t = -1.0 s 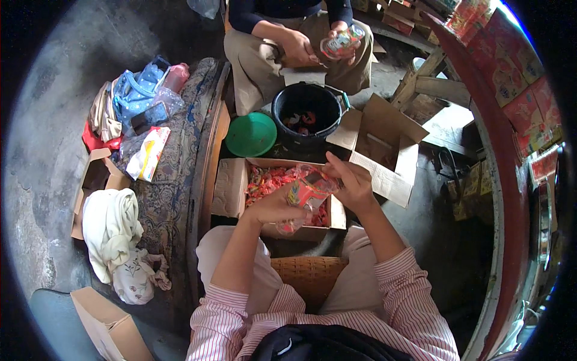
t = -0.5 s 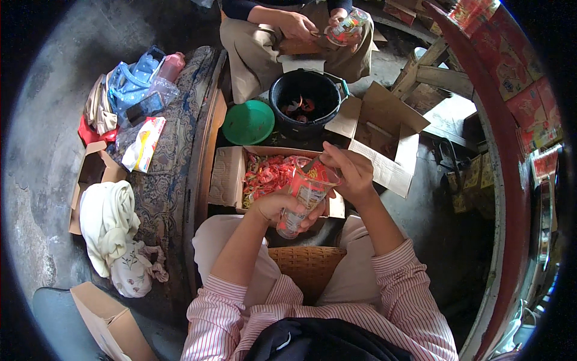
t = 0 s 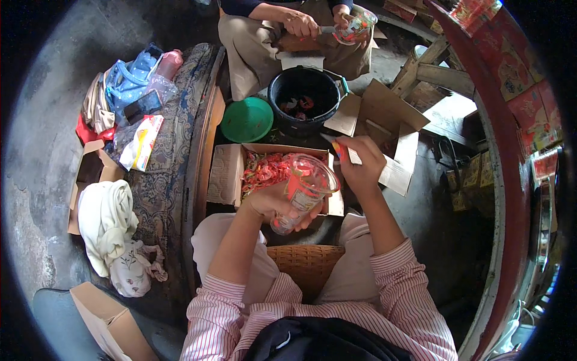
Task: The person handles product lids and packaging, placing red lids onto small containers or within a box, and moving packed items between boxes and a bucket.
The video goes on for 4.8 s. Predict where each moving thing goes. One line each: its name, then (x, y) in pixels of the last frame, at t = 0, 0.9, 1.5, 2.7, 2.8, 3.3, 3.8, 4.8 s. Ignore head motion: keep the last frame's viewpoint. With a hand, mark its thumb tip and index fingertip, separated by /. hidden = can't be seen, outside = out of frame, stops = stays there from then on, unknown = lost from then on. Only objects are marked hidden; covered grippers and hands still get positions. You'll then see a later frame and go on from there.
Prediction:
clear plastic cup with red rim: (301, 192) (270, 150) (261, 147) (260, 136) (267, 129) (296, 102) stops
small knife: (330, 140) (316, 166) (314, 166) (325, 175) (332, 177) (334, 159) (336, 159) (350, 151)
left hand: (295, 216)/(326, 193) (288, 163)/(267, 129) (281, 160)/(259, 130) (282, 153)/(253, 128) (282, 149)/(258, 130) (293, 111)/(284, 98) (290, 116)/(284, 104) (294, 112)/(277, 104)
right hand: (339, 145)/(340, 141) (325, 178)/(314, 161) (326, 175)/(315, 164) (332, 184)/(322, 158) (338, 187)/(330, 160) (340, 170)/(335, 146) (343, 170)/(338, 144) (353, 161)/(353, 136)

